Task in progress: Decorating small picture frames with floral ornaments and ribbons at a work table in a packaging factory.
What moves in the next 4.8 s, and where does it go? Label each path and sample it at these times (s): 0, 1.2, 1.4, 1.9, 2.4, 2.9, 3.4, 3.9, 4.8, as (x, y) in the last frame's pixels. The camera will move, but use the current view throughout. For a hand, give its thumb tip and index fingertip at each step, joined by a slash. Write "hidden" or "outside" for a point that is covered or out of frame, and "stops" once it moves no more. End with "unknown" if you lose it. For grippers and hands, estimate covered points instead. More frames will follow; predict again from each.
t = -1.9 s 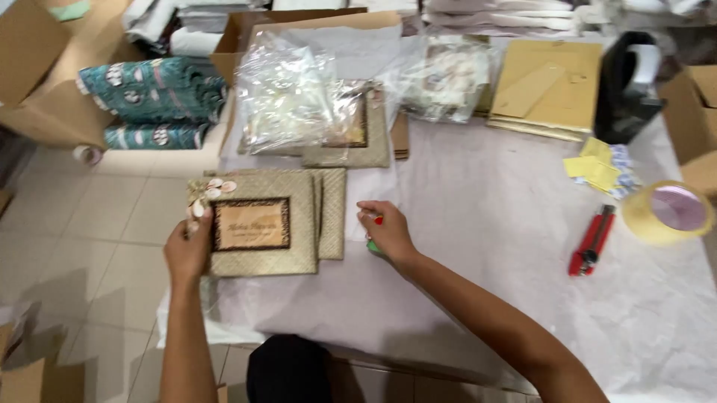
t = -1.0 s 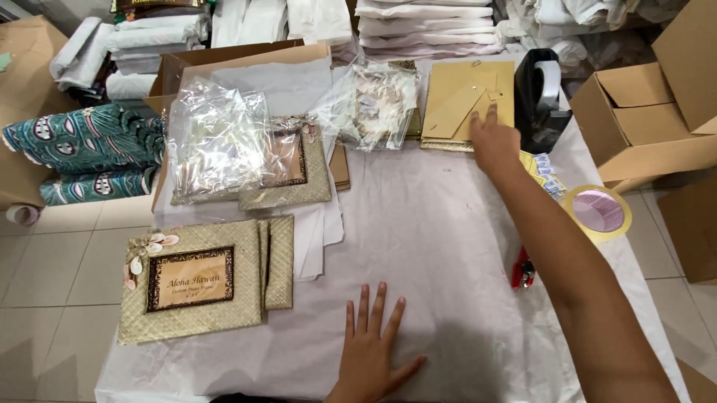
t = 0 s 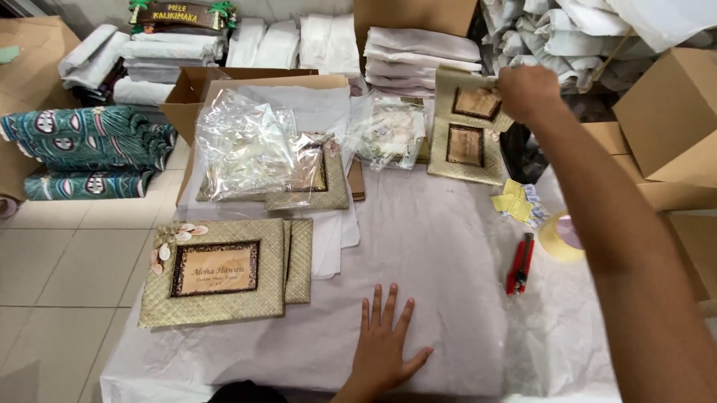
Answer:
woven picture frame with shell flowers: (473, 98) (434, 282) stops
left hand: (431, 348)/(413, 299) (429, 358)/(389, 293) (427, 353)/(390, 292) (452, 350)/(443, 296) (454, 349)/(444, 300) (454, 349)/(443, 301) (453, 348)/(445, 304) stops
right hand: (506, 96)/(512, 96) (450, 230)/(450, 227) (464, 212)/(461, 206) (466, 244)/(455, 229) (460, 235)/(460, 227) (463, 238)/(462, 226) (466, 241)/(465, 232) (466, 241)/(455, 231) (476, 238)/(468, 217)

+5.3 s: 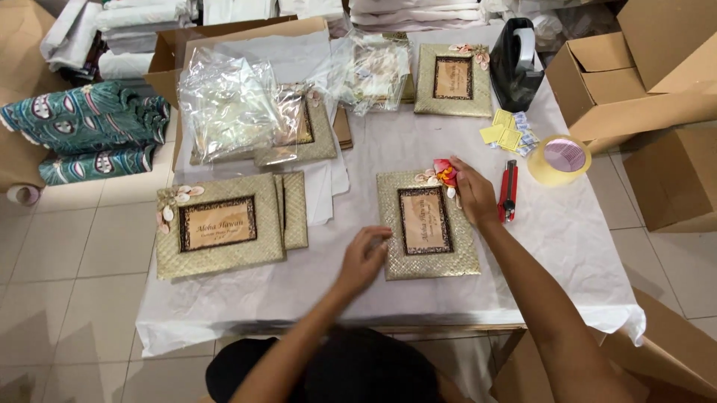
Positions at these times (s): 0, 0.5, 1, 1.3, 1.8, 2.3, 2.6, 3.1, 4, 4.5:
woven picture frame with shell flowers: (426, 223) (426, 223) (426, 223) (417, 234) (435, 225) (439, 228) (441, 219) stops
red flower ornament with green leaf: (445, 172) (443, 176) (456, 186) (444, 178) (404, 181) (401, 187) (395, 183) (411, 176) (396, 178) (392, 179)
left hand: (389, 247)/(394, 237) (441, 211)/(445, 189) (449, 188)/(451, 179) (436, 180)/(437, 169) (398, 185)/(399, 174) (409, 193)/(408, 181) (400, 185)/(397, 180) (412, 180)/(410, 174) (386, 177)/(385, 172) (398, 178)/(401, 171)
right hand: (461, 173)/(449, 161) (462, 177)/(448, 163) (468, 176)/(472, 156) (455, 243)/(472, 214) (472, 196)/(469, 185) (472, 210)/(473, 183) (470, 195)/(466, 168) (473, 194)/(467, 167) stops

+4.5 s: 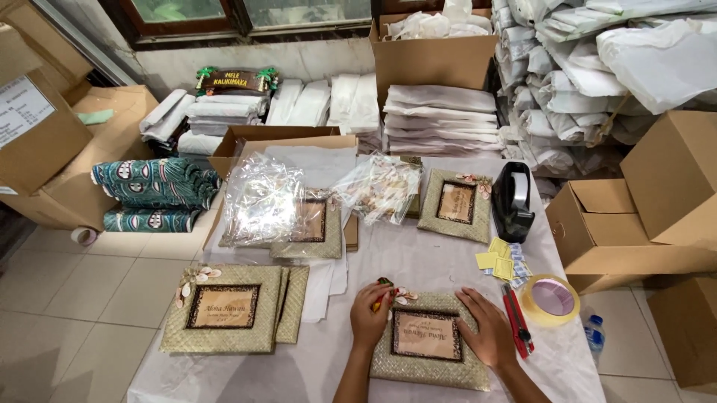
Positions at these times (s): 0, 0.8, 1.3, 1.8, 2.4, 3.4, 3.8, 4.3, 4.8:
left hand: (387, 294)/(391, 287) (373, 291)/(375, 285) (382, 298)/(384, 291) (368, 296)/(375, 289) (390, 303)/(395, 297) (385, 299)/(389, 295) (382, 297)/(384, 294) (379, 295)/(383, 292) (379, 297)/(382, 298)

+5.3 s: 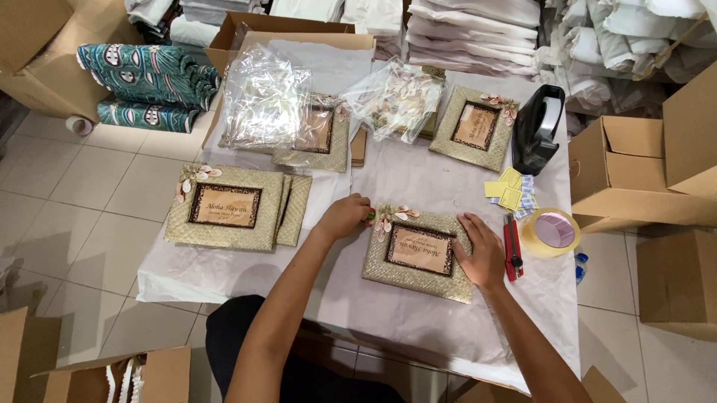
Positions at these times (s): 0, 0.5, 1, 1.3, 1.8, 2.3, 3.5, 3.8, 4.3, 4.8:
red flower ornament with green leaf: (370, 213) (389, 211) (386, 208) (384, 211) (390, 211) (385, 211) (374, 210) (375, 206) (384, 210) (382, 210)
left hand: (365, 223)/(363, 220) (389, 210)/(391, 208) (389, 214)/(392, 210) (381, 219)/(384, 218) (388, 210)/(393, 209) (382, 218)/(382, 217) (372, 220)/(374, 219) (370, 209)/(378, 208) (381, 224)/(384, 219) (379, 214)/(383, 214)

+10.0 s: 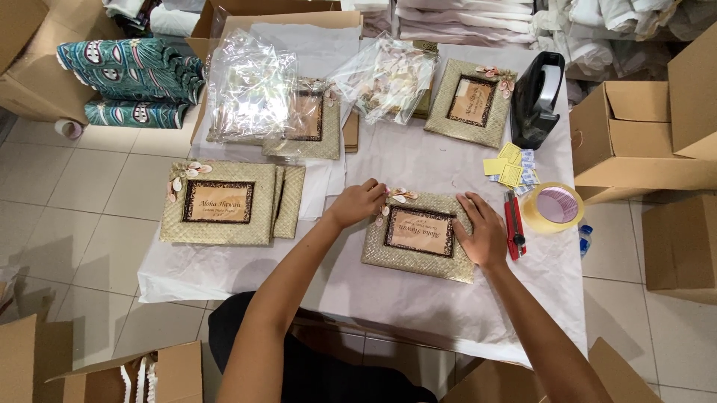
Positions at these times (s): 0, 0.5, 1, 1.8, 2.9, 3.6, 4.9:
red flower ornament with green leaf: (384, 191) (383, 185) (386, 189) (383, 188) (365, 203) (384, 196) (388, 201)
left hand: (379, 198)/(381, 197) (381, 199)/(382, 190) (381, 199)/(383, 197) (381, 202)/(385, 196) (365, 210)/(373, 208) (384, 206)/(390, 202) (398, 216)/(400, 216)

